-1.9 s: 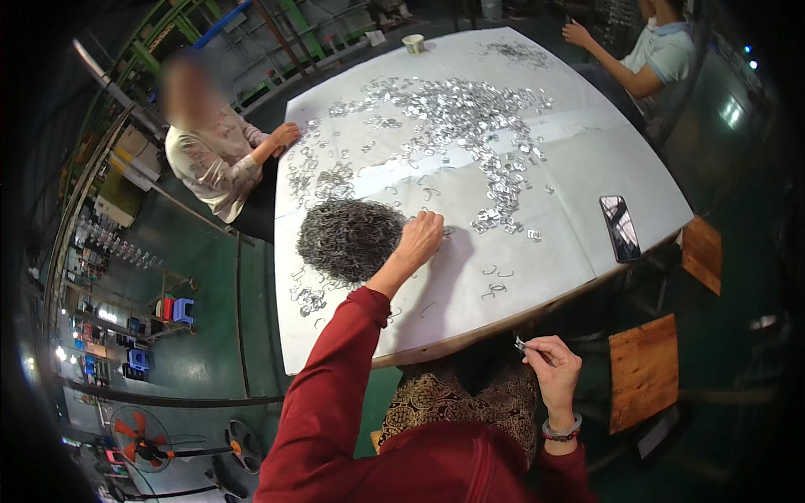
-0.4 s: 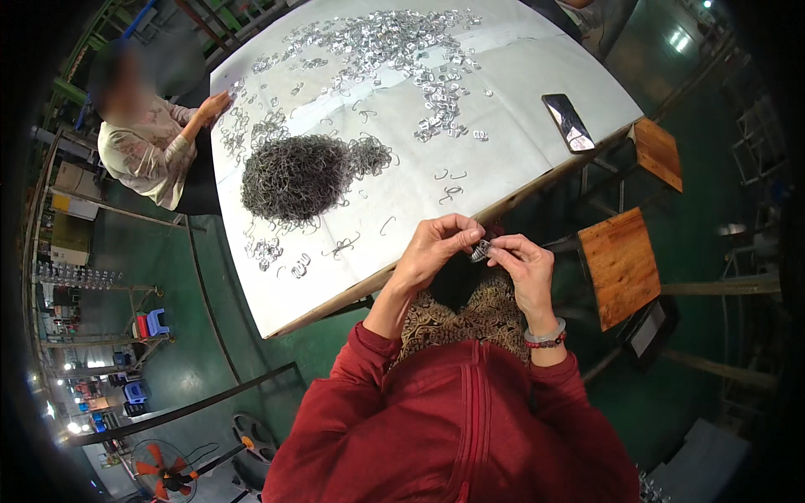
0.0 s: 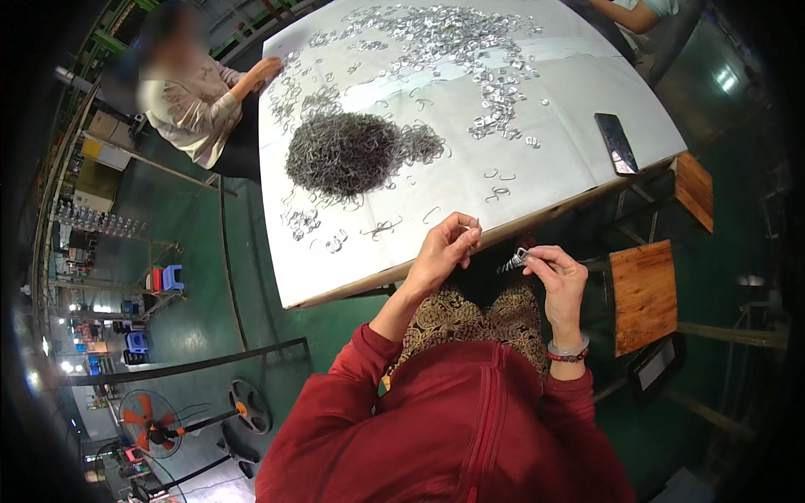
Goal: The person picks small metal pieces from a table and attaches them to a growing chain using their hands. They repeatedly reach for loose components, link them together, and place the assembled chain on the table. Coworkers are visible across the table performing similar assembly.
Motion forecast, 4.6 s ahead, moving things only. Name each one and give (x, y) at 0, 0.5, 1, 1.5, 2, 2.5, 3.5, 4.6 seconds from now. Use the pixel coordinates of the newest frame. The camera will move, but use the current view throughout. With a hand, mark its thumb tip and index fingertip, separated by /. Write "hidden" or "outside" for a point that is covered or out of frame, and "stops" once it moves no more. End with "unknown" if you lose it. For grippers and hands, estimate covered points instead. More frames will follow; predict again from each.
chain of metal buckles and hooks: (513, 260) (512, 257) (510, 252) (504, 253) (509, 244) (502, 245) (500, 256) (508, 249)
small silver buckle: (531, 141) (531, 141) (531, 141) (541, 144) (534, 211) (521, 234) hidden hidden
left hand: (483, 234)/(484, 237) (510, 252)/(505, 247) (509, 251)/(508, 246) (511, 258)/(508, 253) (525, 242)/(524, 235) (507, 239)/(504, 226) (483, 189)/(481, 189) (513, 255)/(513, 249)
right hand: (529, 259)/(529, 252) (517, 260)/(515, 253) (545, 220)/(542, 213) (532, 145)/(534, 144) (541, 213)/(537, 200) (531, 239)/(534, 224) (527, 248)/(529, 235) (534, 144)/(533, 132)

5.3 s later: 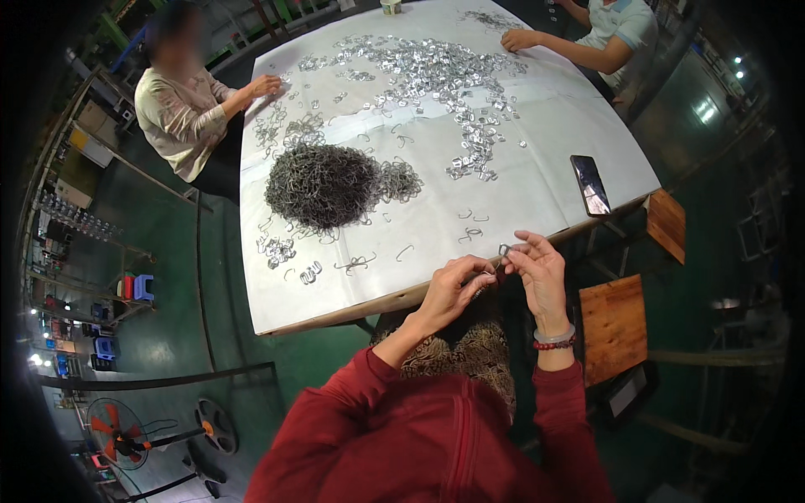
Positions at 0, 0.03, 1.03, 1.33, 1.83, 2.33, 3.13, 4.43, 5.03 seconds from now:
chain of metal buckles and hooks: (483, 274) (482, 275) (482, 278) (482, 280) (476, 297) (477, 315) (478, 296) (495, 293) (478, 298)
left hand: (489, 280)/(488, 270) (489, 279)/(488, 269) (410, 180)/(409, 181) (393, 189)/(396, 184) (430, 210)/(436, 206) (387, 246)/(387, 242) (401, 196)/(396, 196) (501, 284)/(503, 278) (493, 302)/(494, 296)
right hand: (514, 250)/(515, 232) (512, 253)/(514, 235) (491, 285)/(496, 266) (492, 286)/(500, 259) (496, 295)/(508, 267) (499, 316)/(512, 289) (496, 305)/(506, 287) (509, 291)/(520, 274) (701, 433)/(637, 466)

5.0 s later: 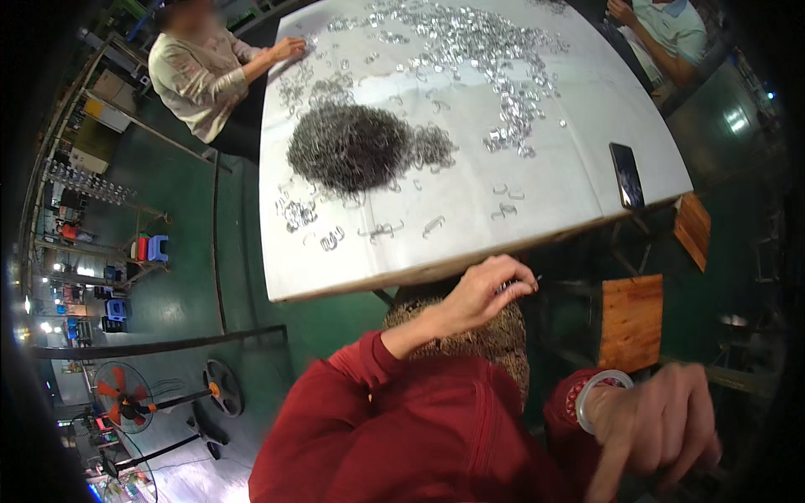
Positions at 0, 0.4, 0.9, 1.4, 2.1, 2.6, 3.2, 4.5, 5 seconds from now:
chain of metal buckles and hooks: (511, 284) (511, 279) (509, 278) (518, 265) (512, 261) (521, 269) (518, 287) (535, 264) (519, 264)
left hand: (526, 290)/(528, 283) (518, 288)/(520, 283) (520, 287)/(522, 279) (526, 273)/(528, 265) (455, 190)/(455, 183) (430, 156)/(428, 157) (441, 169)/(445, 166) (544, 244)/(541, 238) (527, 267)/(529, 260)
right hand: (720, 457)/(659, 482) (533, 148)/(526, 132) (543, 192)/(541, 185) (541, 258)/(542, 245) (533, 268)/(534, 261) (550, 272)/(551, 267) (548, 290)/(550, 286) (556, 255)/(555, 249) (559, 187)/(552, 188)

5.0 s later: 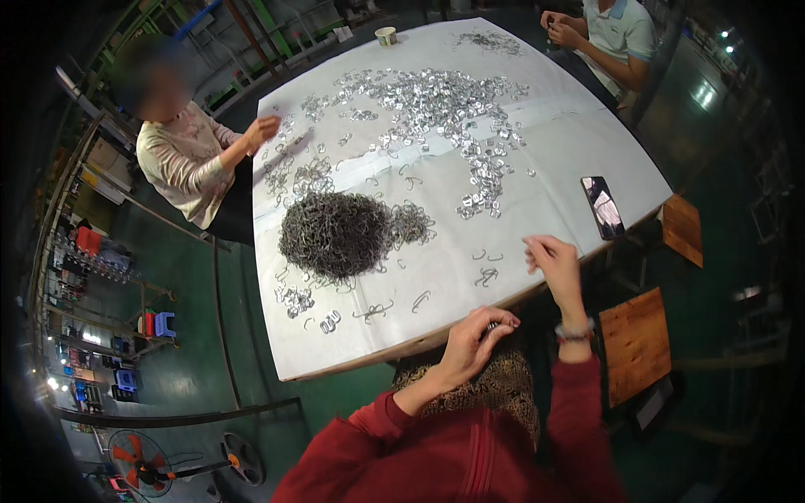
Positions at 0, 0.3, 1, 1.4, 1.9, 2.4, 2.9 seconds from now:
chain of metal buckles and hooks: (498, 326) (492, 328) (499, 309) (496, 314) (497, 318) (487, 339) (510, 349)
left hand: (506, 327)/(508, 320) (499, 331)/(499, 323) (510, 315)/(508, 305) (438, 260)/(438, 248) (413, 227)/(408, 221) (452, 271)/(452, 268) (529, 328)/(527, 316)
right hand: (530, 242)/(524, 244) (489, 213)/(497, 209) (523, 297)/(522, 294) (517, 310)/(516, 303) (521, 312)/(519, 308) (520, 324)/(517, 320) (543, 323)/(542, 317)

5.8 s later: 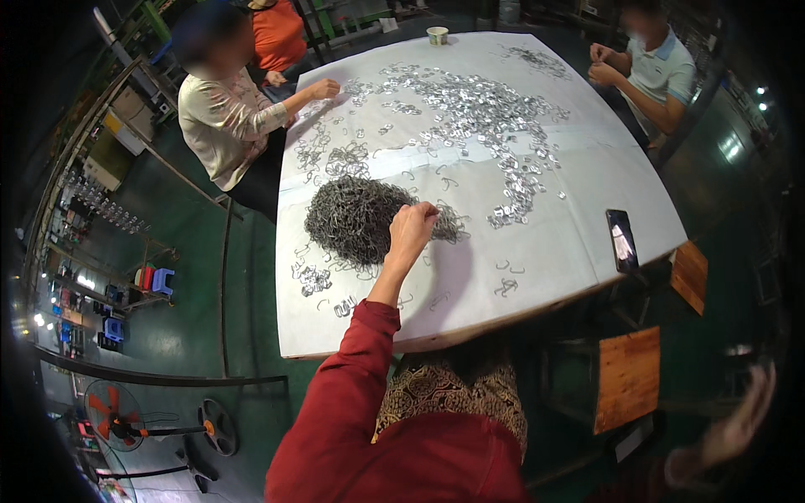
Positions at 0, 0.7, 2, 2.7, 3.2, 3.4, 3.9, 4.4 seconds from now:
handful of silver buckles: (312, 279) (312, 279) (329, 277) (328, 267) (321, 268) (320, 269) (305, 266) hidden
left hand: (435, 218)/(434, 214) (471, 251)/(477, 233) (325, 260)/(311, 251) (343, 267)/(328, 259) (329, 263)/(321, 264) (329, 260)/(320, 266) (297, 243)/(307, 256) (407, 307)/(399, 301)
right hand: (757, 392)/(760, 365) (505, 221)/(501, 218) (550, 221)/(544, 223) (554, 221)/(548, 225) (564, 231)/(555, 235) (548, 219)/(536, 223) (357, 280)/(340, 285) (412, 270)/(390, 262)

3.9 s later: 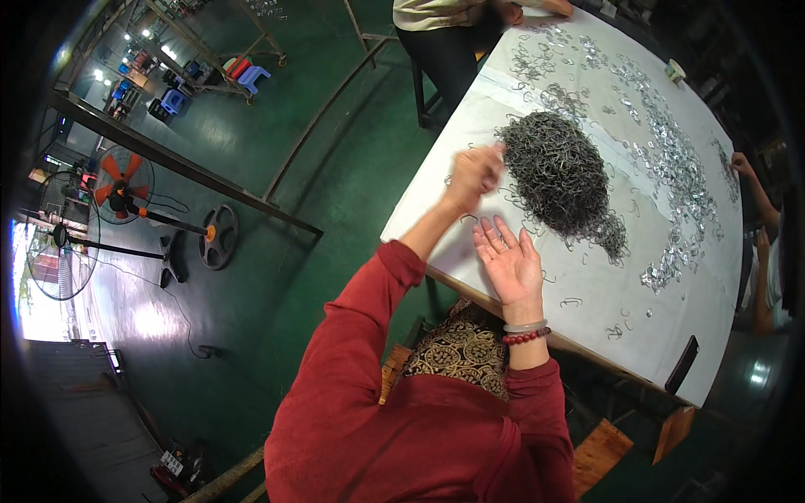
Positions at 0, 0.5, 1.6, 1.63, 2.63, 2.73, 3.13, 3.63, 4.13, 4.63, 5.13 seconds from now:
handful of silver buckles: (485, 171) hidden (546, 269) (547, 276) (536, 325) (523, 314) (519, 289) (517, 317) (548, 364) (561, 397) (582, 372)
left hand: (494, 143)/(496, 164) (559, 294)/(558, 283) (526, 200)/(530, 188) (506, 192)/(505, 178) (457, 174)/(454, 170) (466, 178)/(464, 174) (518, 251)/(525, 231) (462, 190)/(464, 182) (551, 375)/(570, 363) (579, 306)/(587, 300) (571, 307)/(577, 295)
right hand: (523, 226)/(499, 215) (572, 258)/(558, 233) (561, 252)/(555, 245) (560, 258)/(556, 252) (544, 298)/(534, 301) (536, 288)/(521, 283) (531, 261)/(518, 257) (527, 292)/(509, 287) (557, 344)/(545, 337) (575, 379)/(567, 380) (596, 353)/(591, 350)

